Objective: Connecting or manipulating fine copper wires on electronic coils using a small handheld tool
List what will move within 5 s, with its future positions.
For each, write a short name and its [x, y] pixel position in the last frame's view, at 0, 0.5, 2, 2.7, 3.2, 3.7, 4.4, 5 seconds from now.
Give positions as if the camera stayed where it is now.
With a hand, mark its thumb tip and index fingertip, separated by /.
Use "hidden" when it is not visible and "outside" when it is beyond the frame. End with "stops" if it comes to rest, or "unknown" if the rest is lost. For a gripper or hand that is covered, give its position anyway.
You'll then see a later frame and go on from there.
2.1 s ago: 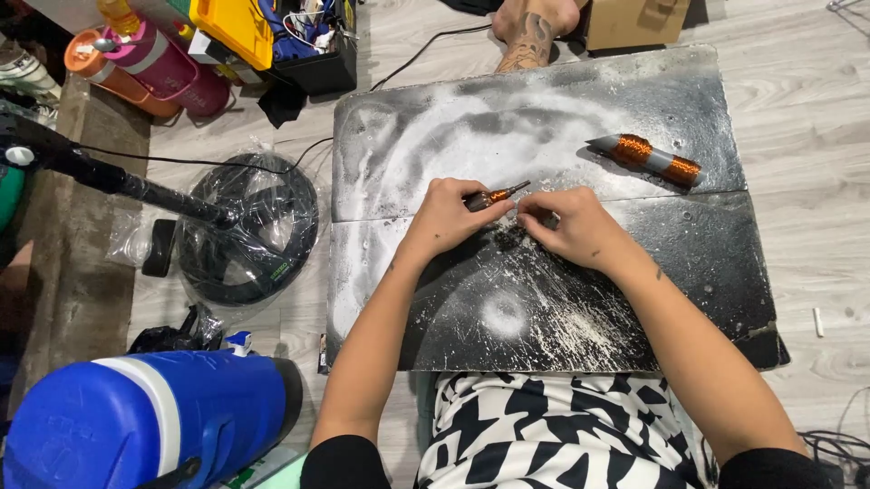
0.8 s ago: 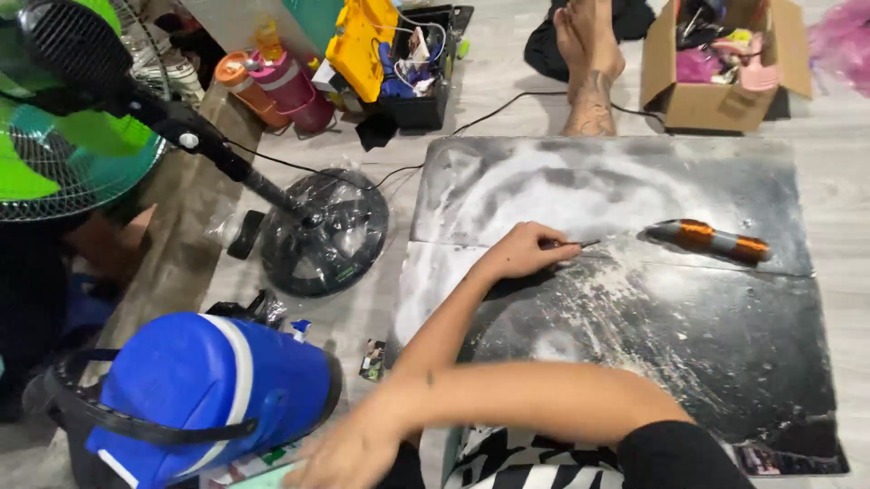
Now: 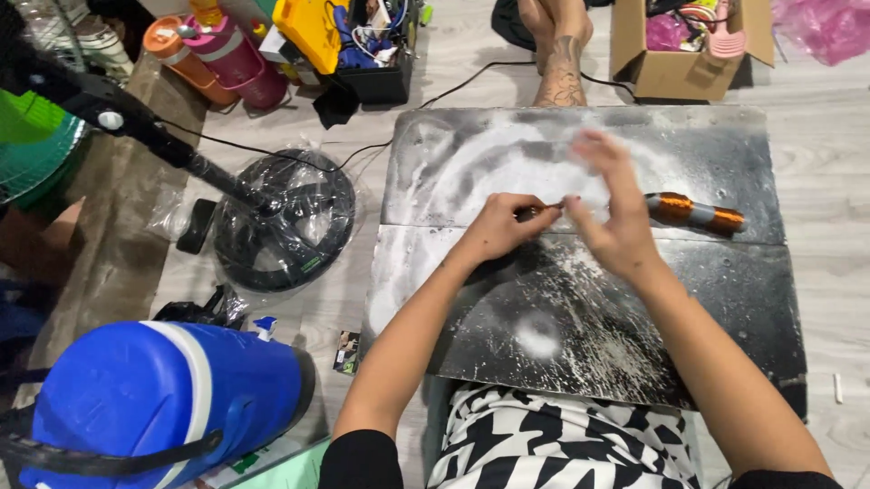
small copper-wound coil with pointed tip: [533, 211] [536, 219] [533, 227] [542, 256] [530, 232] [533, 232] [538, 255] [541, 272]
left hand: [550, 221]/[546, 223] [551, 229]/[540, 227] [540, 245]/[526, 248] [545, 272]/[526, 274] [541, 253]/[530, 254] [540, 251]/[523, 258] [541, 273]/[522, 274] [540, 291]/[534, 283]
right hand: [551, 205]/[558, 155] [567, 229]/[564, 223] [563, 239]/[562, 240] [568, 227]/[567, 226] [561, 241]/[555, 235] [562, 240]/[564, 240] [568, 233]/[569, 231] [565, 232]/[560, 230]

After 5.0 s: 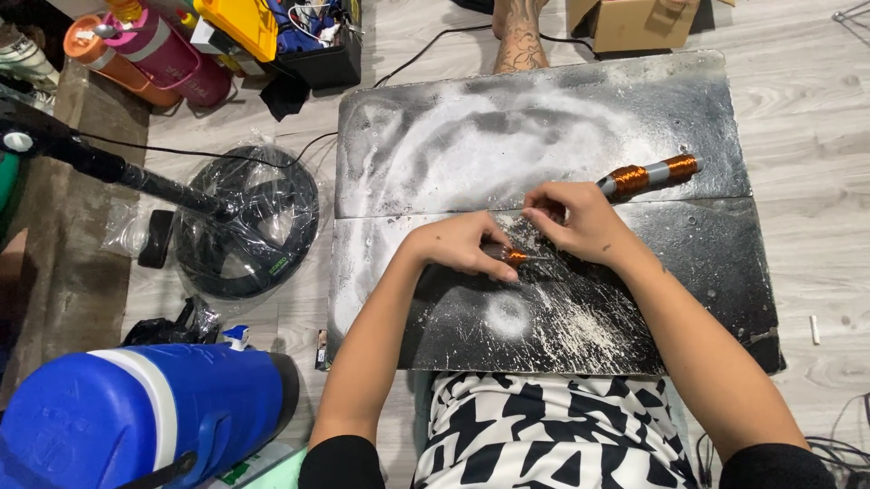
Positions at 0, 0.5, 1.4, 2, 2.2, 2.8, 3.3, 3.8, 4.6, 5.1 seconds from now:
small copper-wound coil with pointed tip: [510, 254] [495, 212] [491, 209] [501, 225] [487, 204] [504, 245] [494, 212] [494, 206] [501, 212] [505, 239]
left hand: [509, 274]/[504, 266] [503, 233]/[494, 231] [490, 228]/[490, 219] [501, 246]/[489, 250] [489, 219]/[481, 227] [501, 262]/[492, 259] [502, 233]/[493, 233] [497, 224]/[485, 231] [502, 233]/[497, 233] [503, 259]/[503, 247]
right hand: [530, 210]/[526, 209] [524, 226]/[518, 222] [523, 225]/[518, 222] [526, 208]/[519, 208] [519, 226]/[509, 222] [526, 211]/[519, 203] [522, 221]/[512, 215] [521, 222]/[516, 220] [523, 228]/[525, 228] [526, 220]/[517, 217]

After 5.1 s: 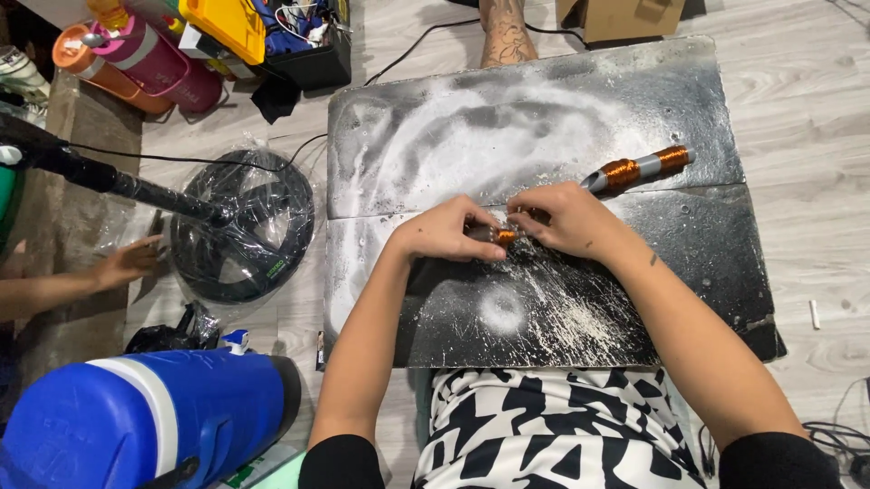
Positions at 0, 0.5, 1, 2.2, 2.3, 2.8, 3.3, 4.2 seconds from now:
small copper-wound coil with pointed tip: [499, 236] [485, 200] [499, 250] [496, 225] [488, 201] [503, 254] [492, 210] [498, 249]
left hand: [497, 256]/[497, 244] [491, 220]/[482, 224] [496, 269]/[486, 266] [499, 242]/[486, 249] [493, 219]/[485, 227] [497, 275]/[494, 265] [499, 233]/[496, 226] [495, 270]/[496, 256]

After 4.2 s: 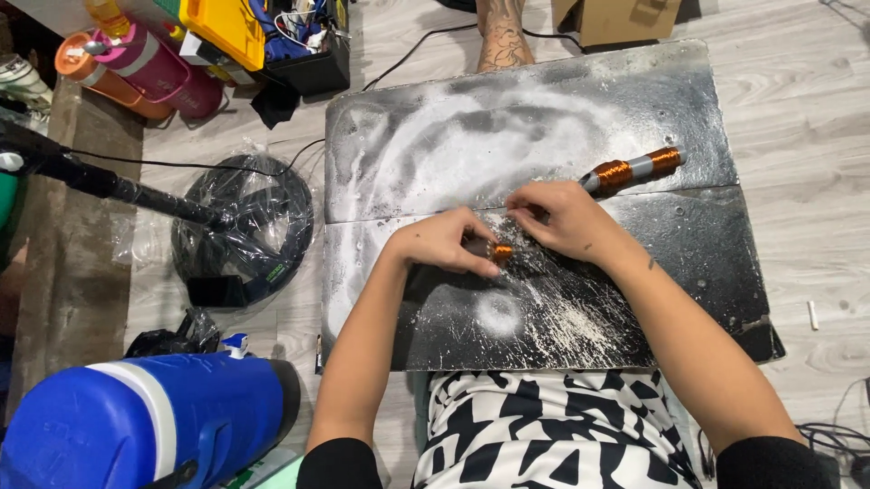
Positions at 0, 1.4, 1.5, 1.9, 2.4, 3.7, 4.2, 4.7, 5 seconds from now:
small copper-wound coil with pointed tip: [496, 250] [485, 207] [490, 236] [482, 206] [480, 203] [489, 229] [488, 223] [489, 217] [492, 242]
left hand: [493, 271]/[494, 257] [490, 234]/[485, 227] [491, 258]/[490, 245] [488, 232]/[482, 232] [486, 224]/[483, 222] [486, 252]/[483, 245] [487, 244]/[485, 239] [490, 241]/[484, 239] [490, 260]/[493, 246]
right hand: [516, 211]/[510, 209] [516, 228]/[508, 225] [517, 220]/[509, 217] [517, 227]/[510, 228] [518, 225]/[510, 222] [515, 216]/[510, 215] stops

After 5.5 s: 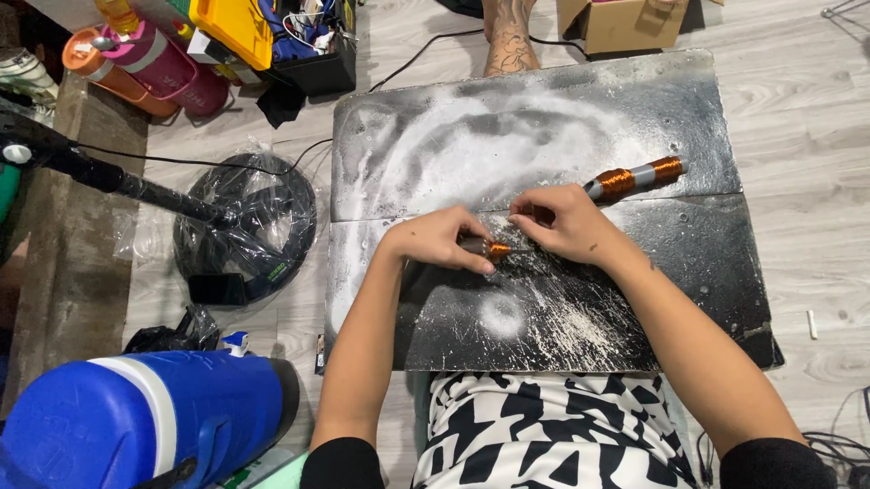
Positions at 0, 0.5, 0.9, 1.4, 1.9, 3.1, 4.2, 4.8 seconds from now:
small copper-wound coil with pointed tip: [492, 249] [495, 244] [490, 216] [489, 231] [496, 246] [497, 233] [502, 258] [501, 260]
left hand: [489, 266]/[491, 256] [491, 266]/[489, 255] [496, 240]/[495, 231] [489, 251]/[490, 239] [497, 261]/[497, 253] [495, 251]/[490, 251] [498, 274]/[496, 266] [499, 279]/[500, 266]

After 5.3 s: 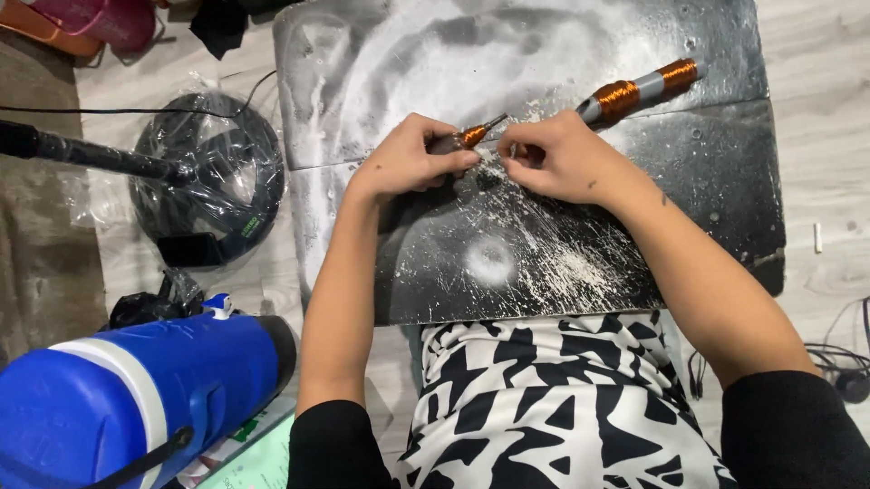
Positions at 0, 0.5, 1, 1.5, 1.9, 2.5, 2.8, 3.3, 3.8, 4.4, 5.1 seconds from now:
small copper-wound coil with pointed tip: [465, 139] [478, 156] [487, 194] [463, 124] [461, 127] [480, 167] [463, 126] [465, 129] [467, 126] [472, 149] [464, 122]
left hand: [471, 163]/[464, 167] [480, 179]/[472, 184] [478, 220]/[481, 206] [464, 147]/[455, 127] [461, 153]/[459, 125] [480, 185]/[472, 171] [464, 145]/[459, 138] [469, 156]/[467, 127] [462, 146]/[470, 126] [464, 164]/[472, 150] [462, 135]/[463, 128]
right hand: [508, 161]/[504, 159] [511, 161]/[509, 161] [511, 151]/[509, 151] [501, 155]/[497, 153] [500, 149]/[492, 145] [508, 140]/[504, 138] [502, 158]/[497, 155] [506, 138]/[500, 136] [508, 133]/[508, 136] [506, 142]/[498, 132] [501, 146]/[494, 144]

